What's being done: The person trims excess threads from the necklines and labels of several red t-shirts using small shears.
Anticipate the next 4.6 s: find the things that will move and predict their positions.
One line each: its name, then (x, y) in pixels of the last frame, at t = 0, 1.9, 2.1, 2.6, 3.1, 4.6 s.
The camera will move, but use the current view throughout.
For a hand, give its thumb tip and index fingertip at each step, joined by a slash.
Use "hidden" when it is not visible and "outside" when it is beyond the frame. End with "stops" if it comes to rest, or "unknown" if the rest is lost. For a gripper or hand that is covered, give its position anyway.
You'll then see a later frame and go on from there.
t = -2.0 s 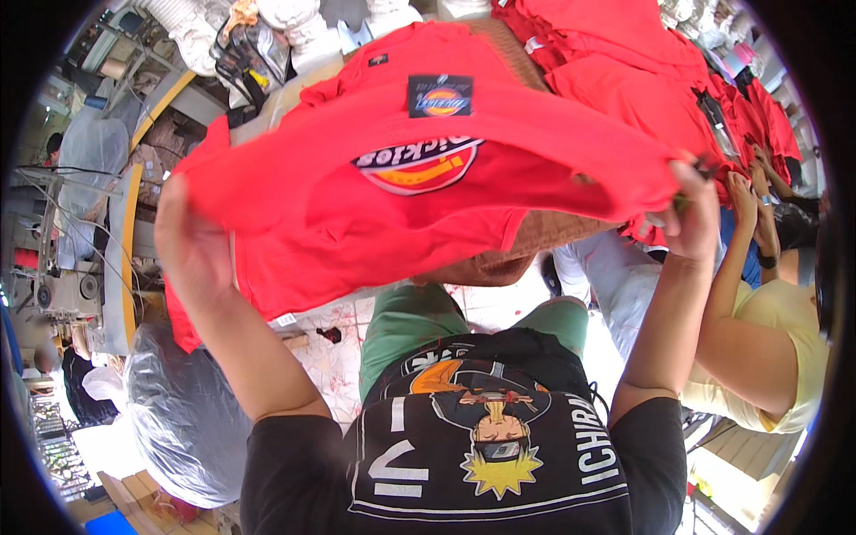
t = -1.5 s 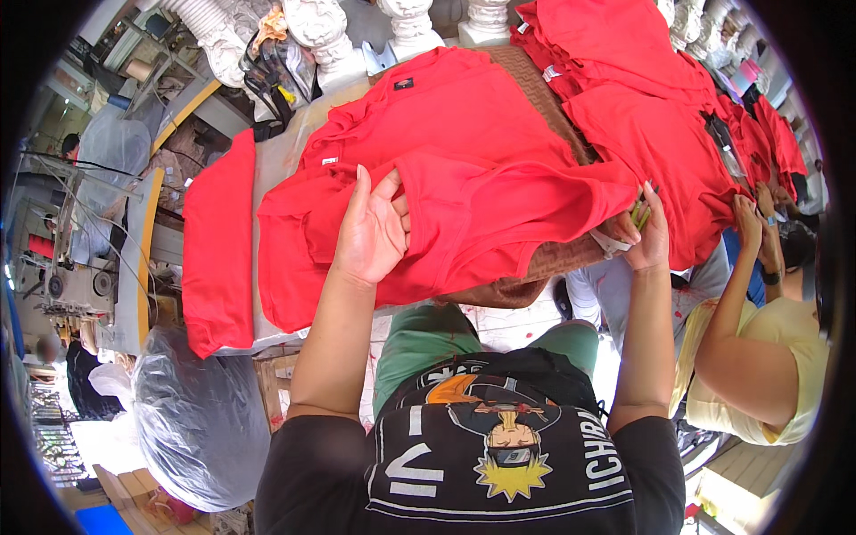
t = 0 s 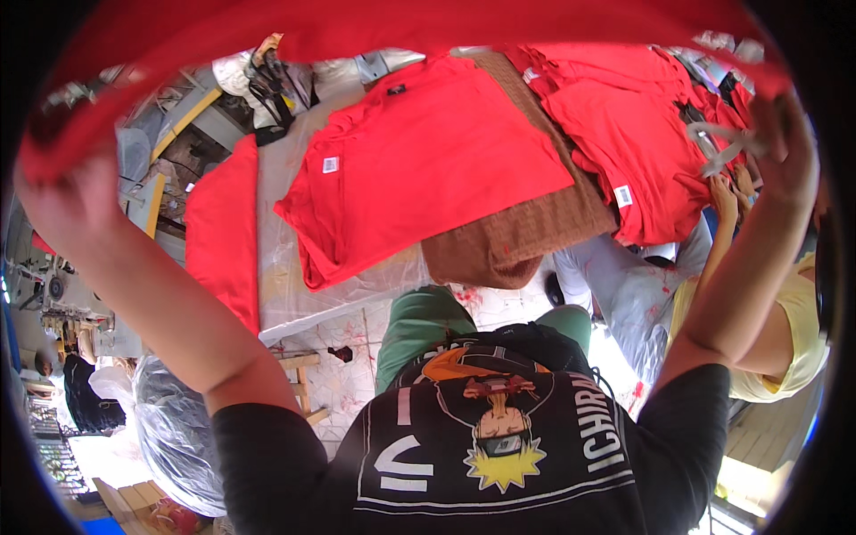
red t-shirt: (401, 24) (416, 144) (441, 176) (444, 169) (457, 94) (420, 165)
small thread shears: hidden hidden (707, 110) (659, 113) (616, 119) (630, 154)

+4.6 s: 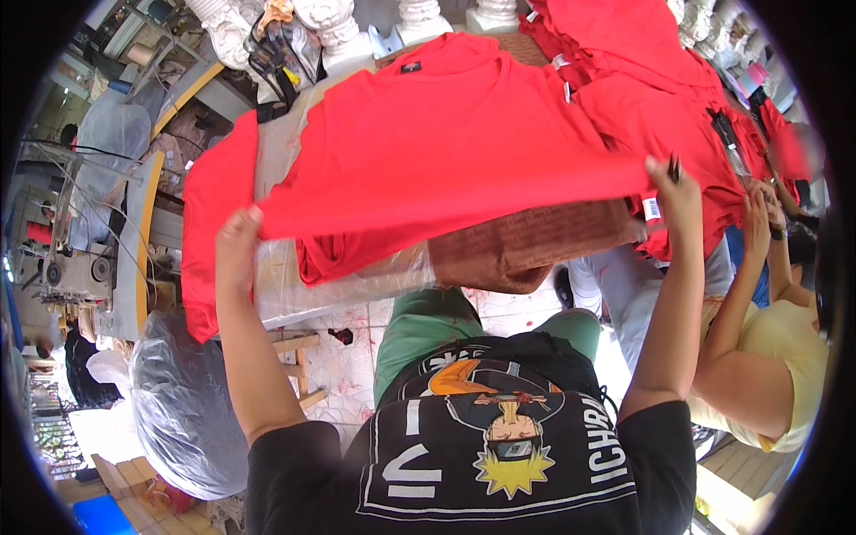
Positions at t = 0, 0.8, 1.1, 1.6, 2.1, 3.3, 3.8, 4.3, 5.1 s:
red t-shirt: (441, 160) (434, 176) (309, 83) (154, 228) (219, 239) (231, 222) stops
red t-shirt: (448, 56) (448, 56) (448, 56) (448, 56) (448, 56) (437, 172) (435, 149) (470, 177) (406, 144)
small thread shears: (673, 169) (652, 185) (567, 93) outside outside (577, 167) (582, 153) (677, 196) (760, 236)
left hand: (256, 205)/(262, 209) (283, 224)/(291, 225) (57, 289)/(58, 251) (78, 388)/(73, 362) (262, 323)/(273, 329) (452, 314)/(454, 304) (319, 211)/(318, 203) (405, 208)/(376, 199) (42, 198)/(63, 119)
right hand: (653, 158)/(660, 182) (642, 168)/(640, 188) unknown

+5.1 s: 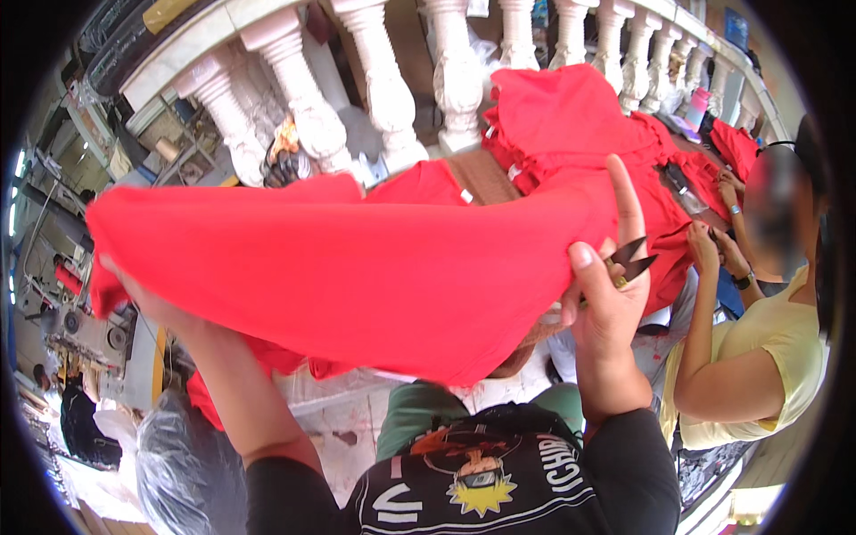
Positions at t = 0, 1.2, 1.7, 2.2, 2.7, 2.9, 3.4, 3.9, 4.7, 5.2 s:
red t-shirt: (374, 274) (396, 304) (430, 371) (283, 158) (430, 302) (439, 295) (435, 295) (422, 299) stops
small thread shears: (626, 263) (440, 304) (492, 296) (543, 288) (590, 279) (603, 264) (582, 279) (537, 305) (514, 321) (485, 317)
left hand: (112, 264)/(132, 210) (336, 359)/(318, 346) (195, 279)/(202, 262) (121, 209)/(128, 186) (297, 345)/(287, 338) (395, 344)/(387, 323) (444, 348)/(442, 342) (416, 318)/(414, 307) (449, 329)/(443, 318) (466, 328)/(458, 316)
right hand: (566, 244)/(587, 180) (441, 314)/(434, 297) (588, 229)/(578, 215) (630, 74)/(622, 83) (575, 285)/(569, 276) (585, 269)/(579, 262) (565, 276)/(559, 271) (520, 312)/(521, 301) (509, 330)/(508, 313) (480, 323)/(480, 314)

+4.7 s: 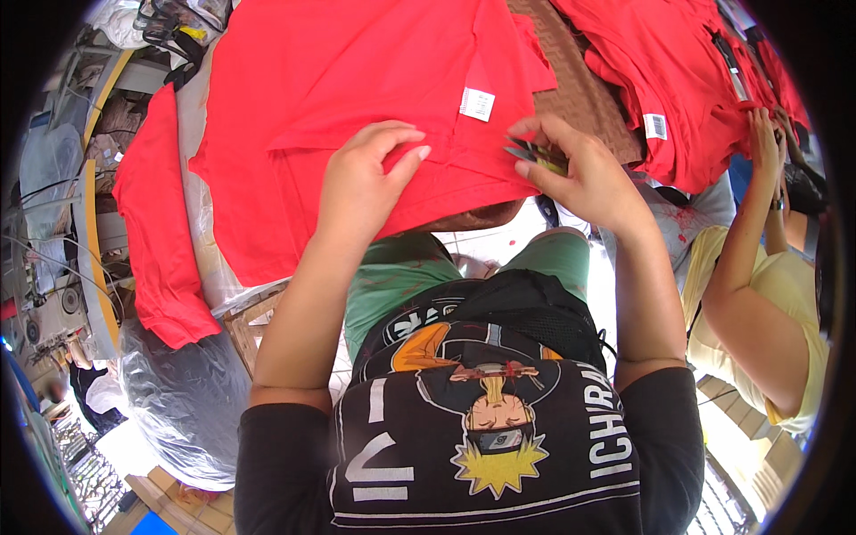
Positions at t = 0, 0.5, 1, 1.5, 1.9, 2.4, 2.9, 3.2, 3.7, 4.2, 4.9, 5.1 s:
red t-shirt: (374, 114) (376, 114) (379, 114) (370, 110) (365, 115) (370, 115) (373, 112) (374, 113) (368, 117) (356, 120) (347, 117) (375, 105)
small thread shears: (535, 155) (485, 141) (489, 141) (487, 142) (478, 143) (492, 144) (493, 147) (492, 147) (491, 147) (492, 148) (493, 146) (533, 135)
left hand: (426, 158)/(416, 140) (453, 155)/(441, 136) (439, 142)/(433, 122) (432, 127)/(427, 120) (432, 125)/(426, 123) (450, 170)/(449, 154) (463, 158)/(454, 140) (452, 150)/(446, 137) (448, 143)/(445, 135) (446, 132)/(445, 129) (447, 162)/(446, 160) (363, 218)/(384, 227)
right hand: (527, 169)/(525, 140) (477, 150)/(476, 134) (479, 150)/(476, 136) (478, 149)/(475, 134) (473, 153)/(470, 136) (485, 153)/(481, 137) (485, 153)/(480, 141) (485, 157)/(482, 144) (484, 157)/(481, 145) (486, 156)/(480, 143) (494, 155)/(491, 135) (523, 154)/(526, 128)

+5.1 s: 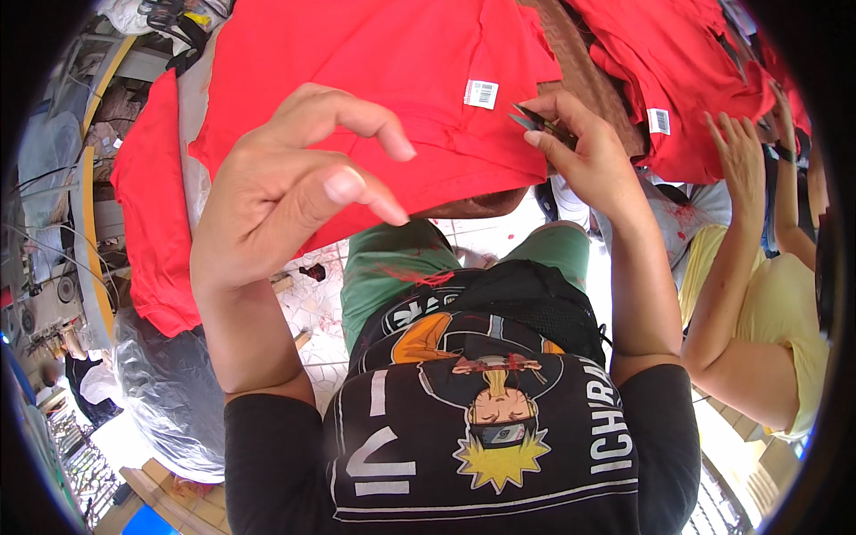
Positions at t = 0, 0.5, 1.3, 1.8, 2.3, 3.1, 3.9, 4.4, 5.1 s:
red t-shirt: (381, 80) (387, 65) (377, 89) (373, 99) (368, 101) (366, 103) (359, 106) stops
small thread shears: (535, 123) (547, 141) (564, 117) (526, 140) (527, 139) (527, 137) (505, 150) (501, 154) (498, 154)
left hand: (368, 191)/(386, 206) (388, 118)/(406, 94) (470, 141)/(475, 113) (468, 156)/(476, 140) (464, 158)/(462, 164) (465, 132)/(460, 126) (458, 139)/(463, 129) (462, 127)/(463, 126) (463, 155)/(462, 169)
right hand: (525, 141)/(528, 116) (528, 146)/(531, 131) (529, 117)/(543, 93) (510, 140)/(512, 129) (509, 139)/(512, 127) (509, 140)/(511, 127) (499, 158)/(501, 143) (496, 162)/(498, 146) (499, 155)/(499, 140)

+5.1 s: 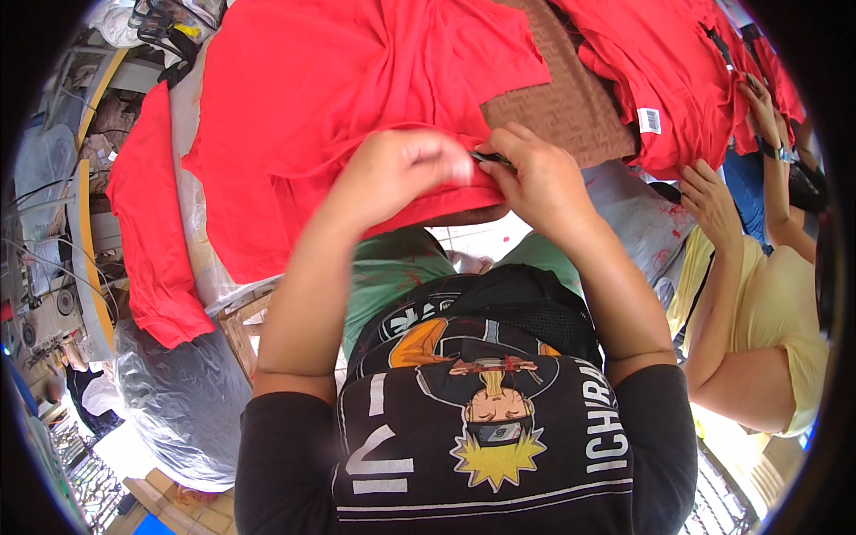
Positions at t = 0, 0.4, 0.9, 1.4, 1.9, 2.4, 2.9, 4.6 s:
red t-shirt: (350, 114) (361, 111) (416, 93) (371, 106) (353, 104) (353, 109) (377, 98) (380, 119)
small thread shears: (491, 159) (489, 124) (663, 74) (541, 98) (430, 135) (473, 88) (464, 95) (481, 205)
left hand: (456, 162)/(456, 175) (324, 160)/(321, 136) (389, 35)/outside (333, 147)/(331, 129) (390, 172)/(374, 148) (326, 149)/(330, 151) (380, 185)/(372, 174) (387, 216)/(384, 210)
right hand: (492, 161)/(492, 146) (472, 135)/(478, 109) (679, 83)/(677, 58) (532, 106)/(517, 84) (431, 143)/(403, 116) (432, 121)/(439, 116) (426, 104)/(457, 115) (481, 217)/(467, 192)

